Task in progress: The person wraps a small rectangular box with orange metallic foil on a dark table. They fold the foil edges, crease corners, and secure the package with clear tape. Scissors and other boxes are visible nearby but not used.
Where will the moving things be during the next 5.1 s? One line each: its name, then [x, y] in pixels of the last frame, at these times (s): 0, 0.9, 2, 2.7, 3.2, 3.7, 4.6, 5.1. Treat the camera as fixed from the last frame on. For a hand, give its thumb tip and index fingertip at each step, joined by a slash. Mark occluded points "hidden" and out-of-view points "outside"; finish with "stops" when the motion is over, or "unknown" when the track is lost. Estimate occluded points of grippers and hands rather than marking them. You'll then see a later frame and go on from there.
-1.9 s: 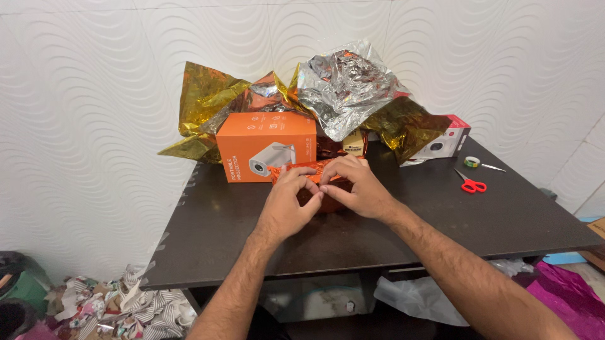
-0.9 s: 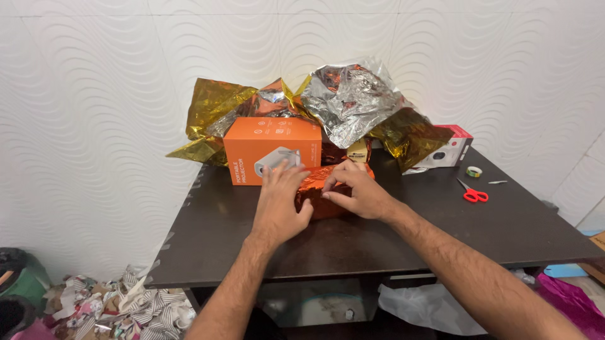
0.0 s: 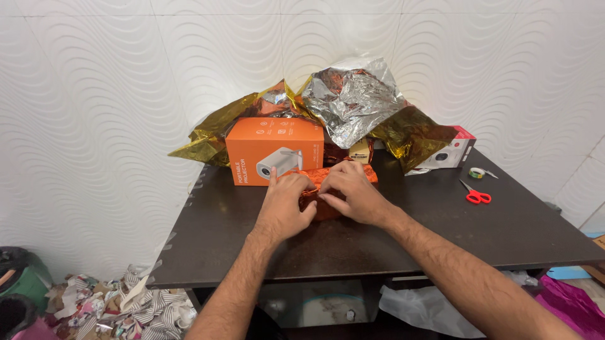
left hand: [313, 204]/[311, 190] [311, 200]/[311, 187] [311, 194]/[313, 190] [312, 194]/[311, 190] [311, 194]/[312, 190] [312, 199]/[312, 192] [311, 192]/[308, 187] [310, 192]/[311, 184]
right hand: [323, 200]/[324, 193] [329, 202]/[331, 195] [327, 210]/[328, 205] [321, 199]/[324, 194] [322, 198]/[325, 192] [322, 197]/[325, 185] [322, 185]/[324, 181] [321, 182]/[329, 168]

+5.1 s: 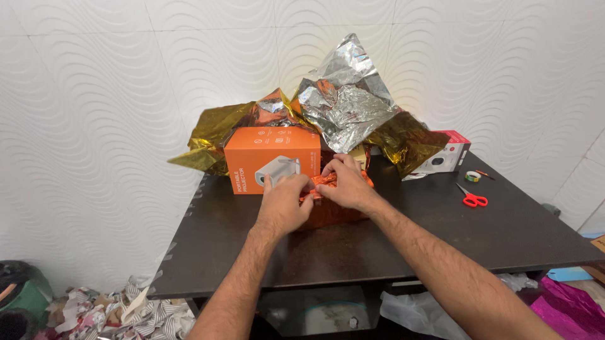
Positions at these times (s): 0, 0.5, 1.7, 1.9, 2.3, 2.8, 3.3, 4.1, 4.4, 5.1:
small box wrapped in orange metallic foil: [327, 200] [327, 197] [328, 192] [328, 195] [328, 192] [330, 190] [350, 171] [351, 176] [347, 194] [348, 199]
left hand: [308, 199]/[309, 191] [315, 202]/[314, 192] [313, 184]/[316, 179] [307, 178]/[314, 171] [319, 188]/[325, 180] [337, 200]/[329, 164] [357, 199]/[326, 155] [339, 180]/[326, 155] [338, 200]/[326, 173] [344, 196]/[337, 175]
right hand: [319, 189]/[327, 175] [341, 185]/[338, 179] [349, 190]/[346, 181] [346, 187]/[340, 176] [339, 200]/[331, 182] [377, 180]/[385, 165] [361, 200]/[369, 178] [370, 178]/[373, 146] [363, 198]/[364, 168] [364, 195]/[361, 173]

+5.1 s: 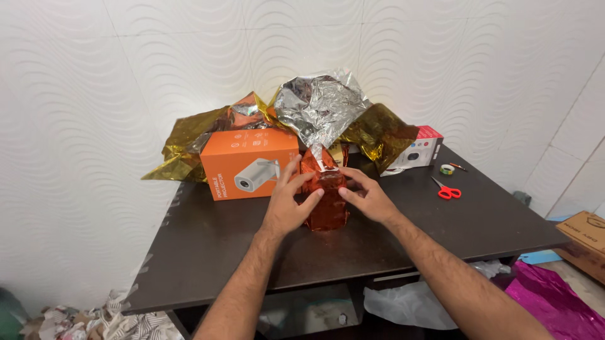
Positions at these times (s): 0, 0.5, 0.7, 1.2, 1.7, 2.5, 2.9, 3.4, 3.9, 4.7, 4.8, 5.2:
left hand: [321, 193]/[313, 173] [321, 192]/[315, 174] [322, 186]/[317, 170] [324, 186]/[320, 179] [324, 180]/[320, 177] [324, 177]/[320, 176] [320, 176]/[303, 148] [322, 180]/[315, 162] [323, 176]/[320, 168] [326, 177]/[318, 161] [325, 177]/[320, 163] [325, 176]/[320, 166]
right hand: [341, 191]/[337, 170] [342, 191]/[337, 172] [340, 188]/[335, 170] [339, 184]/[334, 176] [336, 179]/[330, 180] [331, 173]/[336, 168] [331, 177]/[341, 158] [334, 178]/[329, 163] [332, 178]/[326, 163] [329, 173]/[326, 163] [329, 173]/[327, 164] [329, 172]/[330, 169]

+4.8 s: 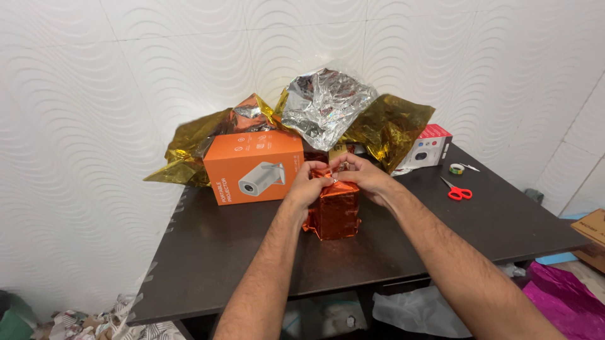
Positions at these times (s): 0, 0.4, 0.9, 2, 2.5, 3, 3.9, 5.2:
left hand: [331, 180]/[325, 166] [331, 180]/[326, 169] [330, 181]/[328, 175] [324, 178]/[307, 170] [333, 195]/[324, 181] [332, 189]/[328, 183] [333, 184]/[327, 184] [335, 182]/[330, 158]
right hand: [335, 176]/[333, 167] [335, 176]/[336, 172] [336, 173]/[335, 172] [342, 172]/[339, 153] [352, 192]/[346, 180] [352, 187]/[342, 180] [346, 183]/[341, 180] [344, 181]/[348, 166]

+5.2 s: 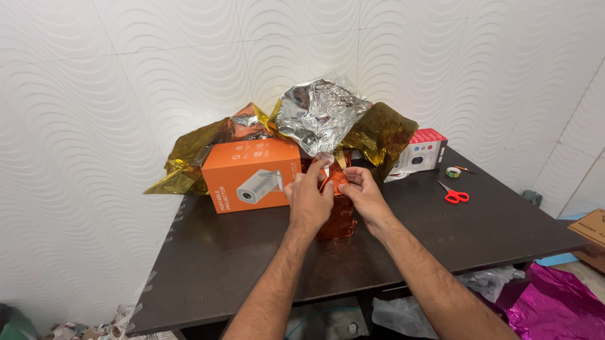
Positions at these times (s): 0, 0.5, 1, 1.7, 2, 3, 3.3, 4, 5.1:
left hand: [332, 187]/[326, 163] [329, 185]/[328, 152] [328, 184]/[310, 166] [324, 186]/[310, 158] [325, 186]/[296, 158] [323, 184]/[297, 153] [324, 185]/[301, 156] [323, 184]/[313, 169] [324, 184]/[317, 172]
right hand: [341, 185]/[345, 171] [340, 186]/[343, 173] [339, 186]/[341, 171] [338, 182]/[336, 175] [338, 183]/[332, 171] [337, 186]/[338, 176] [337, 182]/[329, 164] [331, 179]/[325, 170] [330, 173]/[328, 168]

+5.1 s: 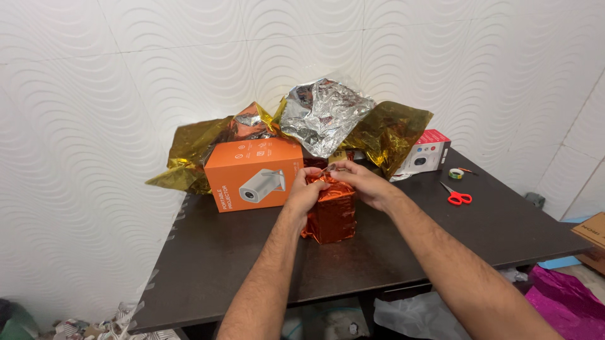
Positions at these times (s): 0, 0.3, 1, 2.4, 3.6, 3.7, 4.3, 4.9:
left hand: [326, 185]/[320, 173] [327, 184]/[320, 172] [327, 185]/[322, 172] [325, 185]/[326, 180] [317, 177]/[322, 177] [315, 177]/[319, 172] [322, 190]/[321, 186] [322, 191]/[320, 188]
right hand: [333, 174]/[330, 169] [333, 181]/[327, 169] [326, 180]/[328, 172] [336, 170]/[329, 175] [338, 185]/[335, 182] [338, 184]/[335, 180] [338, 185]/[335, 182] [338, 190]/[330, 184]

